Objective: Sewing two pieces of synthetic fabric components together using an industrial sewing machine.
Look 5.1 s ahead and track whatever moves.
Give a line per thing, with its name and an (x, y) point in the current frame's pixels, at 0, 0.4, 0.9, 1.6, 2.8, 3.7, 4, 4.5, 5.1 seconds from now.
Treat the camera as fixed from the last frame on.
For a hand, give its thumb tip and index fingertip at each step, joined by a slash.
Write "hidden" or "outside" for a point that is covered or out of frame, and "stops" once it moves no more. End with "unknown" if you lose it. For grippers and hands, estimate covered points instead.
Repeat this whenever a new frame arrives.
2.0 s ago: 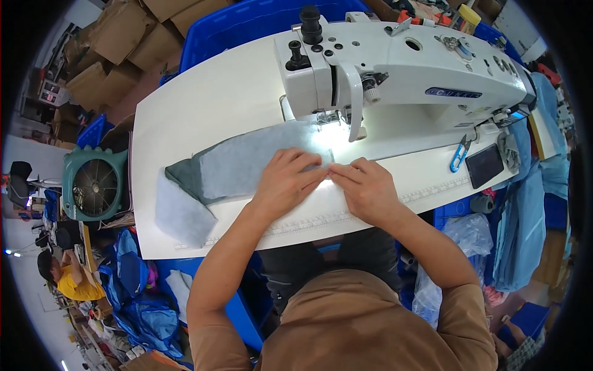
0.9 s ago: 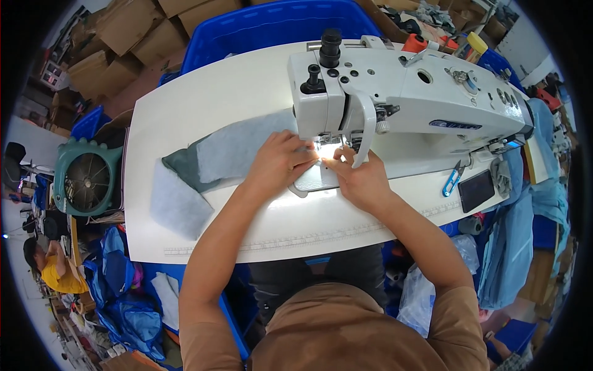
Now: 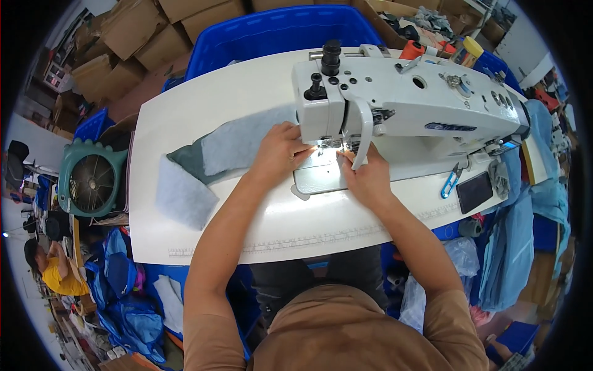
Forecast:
green fabric strip with white padded backing: (237, 144) (237, 144) (219, 190) (207, 203) (258, 199) (297, 203) (294, 205) (297, 211) (307, 206)
left hand: (311, 153)/(312, 146) (296, 153)/(304, 142) (209, 203)/(227, 175) (185, 204)/(168, 188) (333, 215)/(336, 204) (296, 175)/(289, 175) (295, 175)/(289, 170) (289, 179)/(291, 175) (295, 181)/(288, 175)
right hand: (345, 163)/(351, 157) (346, 163)/(350, 156) (347, 157)/(356, 144) (314, 203)/(308, 197) (397, 189)/(402, 163) (313, 184)/(317, 166) (321, 177)/(325, 174) (306, 183)/(310, 178) (310, 180)/(313, 171)

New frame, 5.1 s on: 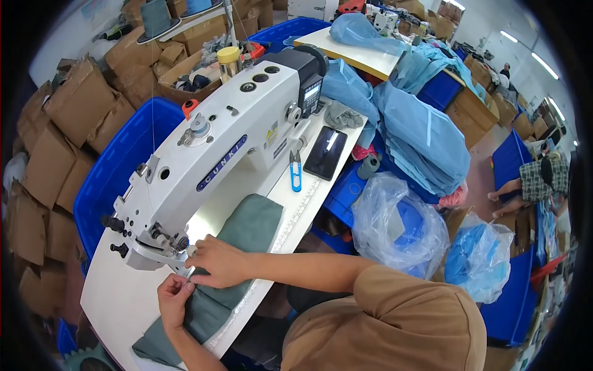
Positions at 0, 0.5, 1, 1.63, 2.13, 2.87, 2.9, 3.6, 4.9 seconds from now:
green fabric strip with white padded backing: (215, 293) (210, 295) (206, 281) (203, 294) (201, 289) (189, 279) (189, 278) (200, 286) (210, 280)
left hand: (193, 284)/(187, 284) (191, 274)/(188, 272) (189, 261)/(186, 261) (192, 261)/(189, 258) (211, 294)/(199, 281) (210, 293)/(204, 282) (211, 292)/(204, 282) (201, 286)/(194, 275) (203, 287)/(196, 276)
right hand: (198, 277)/(194, 269) (203, 277)/(194, 268) (230, 268)/(217, 260) (232, 286)/(214, 281) (226, 284)/(221, 282) (213, 278)/(214, 273) (214, 277)/(215, 273) (218, 287)/(200, 276) (266, 186)/(275, 183)

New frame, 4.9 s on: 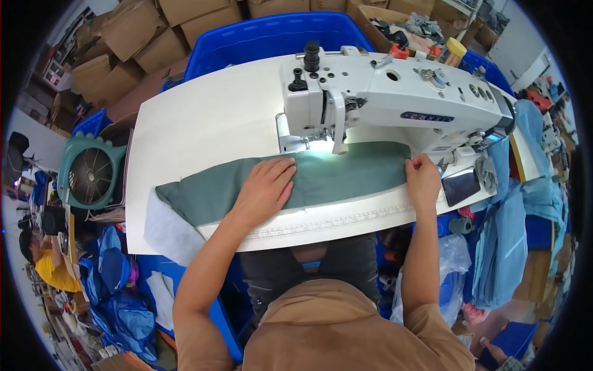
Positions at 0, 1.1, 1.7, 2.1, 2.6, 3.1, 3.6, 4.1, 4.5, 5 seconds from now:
green fabric strip with white padded backing: (298, 184) (305, 184) (330, 173) (319, 175) (317, 171) (306, 180) (312, 181) (310, 181) (301, 180) (308, 179)
left hand: (290, 184)/(294, 169) (297, 181)/(304, 165) (291, 178)/(299, 161) (292, 185)/(298, 160) (288, 184)/(297, 163) (300, 182)/(306, 164) (298, 181)/(310, 164) (299, 180)/(309, 163) (300, 178)/(308, 161) (300, 191)/(311, 177)
right hand: (407, 162)/(414, 166) (329, 187)/(339, 159) (305, 201)/(303, 180) (302, 227)/(305, 204) (304, 212)/(304, 197) (314, 217)/(312, 196) (350, 186)/(356, 165) (411, 161)/(420, 149) (413, 154)/(417, 141) (328, 194)/(325, 183)

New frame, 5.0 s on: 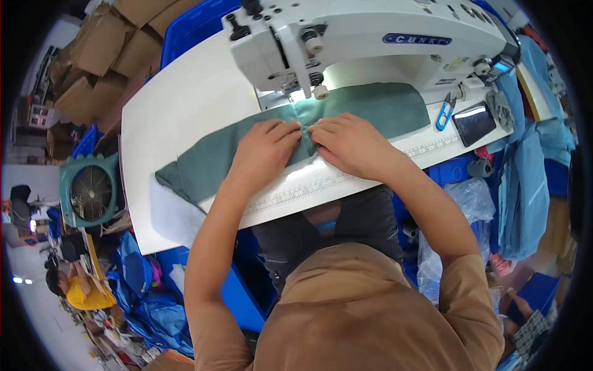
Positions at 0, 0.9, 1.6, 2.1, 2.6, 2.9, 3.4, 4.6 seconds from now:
left hand: (291, 150)/(300, 133) (295, 134)/(293, 125) (288, 129)/(291, 114) stops
right hand: (323, 147)/(316, 136) (318, 146)/(317, 137) (306, 137)/(297, 117) (310, 132)/(300, 114) (310, 130)/(299, 114) (311, 129)/(298, 112) (312, 129)/(298, 114) (313, 125)/(305, 111)

